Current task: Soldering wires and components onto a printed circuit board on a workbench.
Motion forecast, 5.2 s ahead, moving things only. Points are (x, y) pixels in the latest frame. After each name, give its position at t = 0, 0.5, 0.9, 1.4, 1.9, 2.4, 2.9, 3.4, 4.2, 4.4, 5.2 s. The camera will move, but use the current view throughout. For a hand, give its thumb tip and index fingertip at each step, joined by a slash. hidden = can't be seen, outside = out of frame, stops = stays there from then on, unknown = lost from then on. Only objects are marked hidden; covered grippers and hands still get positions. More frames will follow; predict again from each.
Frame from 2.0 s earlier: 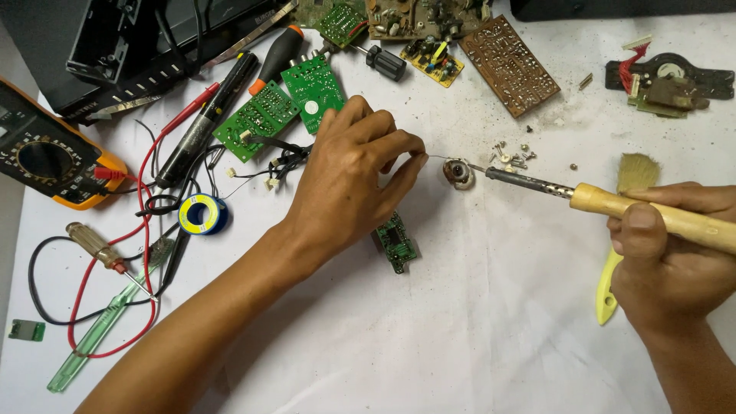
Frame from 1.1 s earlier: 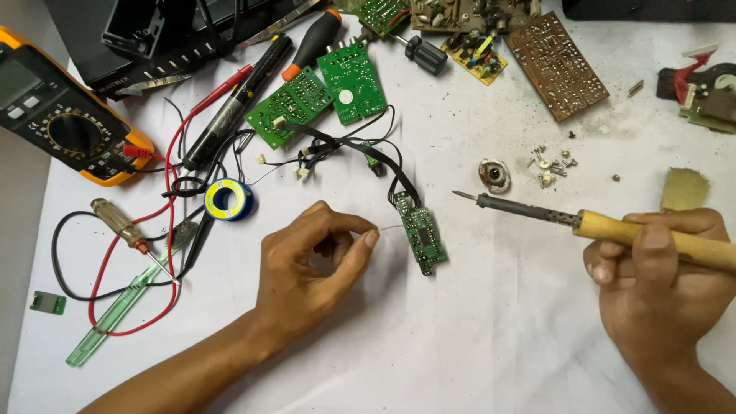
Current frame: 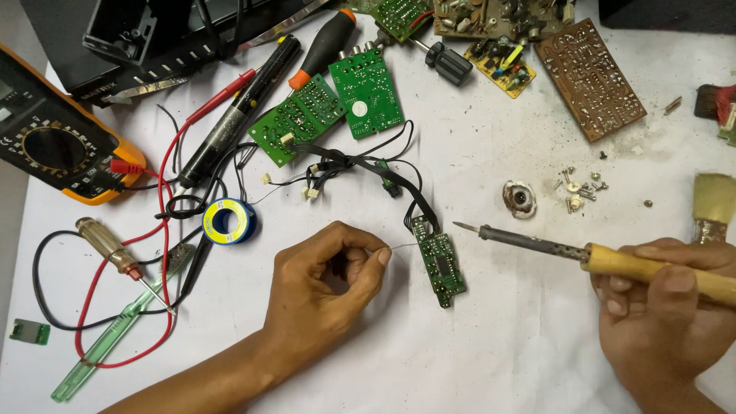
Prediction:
soldering iron with wooden handle: (598, 259) (594, 264) (589, 265) (590, 266) (604, 252) (567, 262) (555, 268) stops
thin solder wire: (403, 246) (406, 244) (408, 243) (406, 238) (403, 237) (390, 231) stops
left hand: (385, 255)/(383, 260) (390, 252)/(389, 254) (391, 250)/(391, 255) (392, 247)/(387, 256) (391, 247)/(386, 254) (373, 244)/(364, 256) stops
right hand: (671, 261)/(644, 261) (668, 266)/(651, 268) (659, 265)/(645, 268) (660, 265)/(642, 272) (676, 253)/(660, 254) (619, 273)/(612, 268) (602, 281)/(607, 270) stops

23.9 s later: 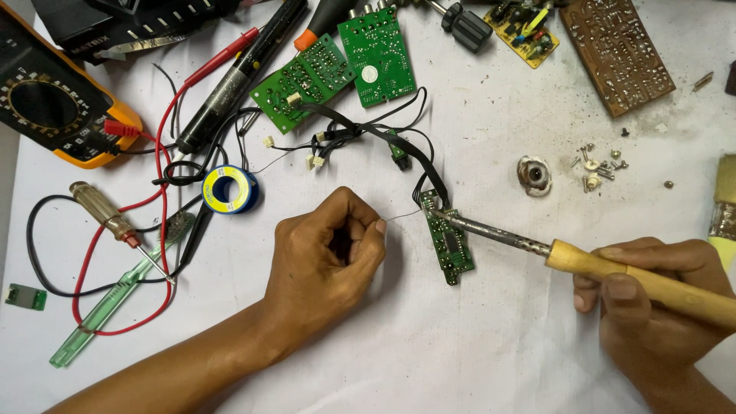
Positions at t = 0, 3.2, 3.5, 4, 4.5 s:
soldering iron with wooden handle: (561, 255) outside (691, 245) (697, 236) (682, 241)
thin solder wire: (401, 215) (506, 253) hidden hidden hidden
small narrow green circuit board with black cable: (449, 238) (509, 246) (505, 239) (504, 237) (496, 240)
left hand: (380, 227)/(368, 242) (475, 246)/(474, 248) (449, 229)/(446, 232) (459, 235)/(460, 233) (453, 222)/(455, 221)
right hand: (616, 270)/(624, 257) outside outside outside outside

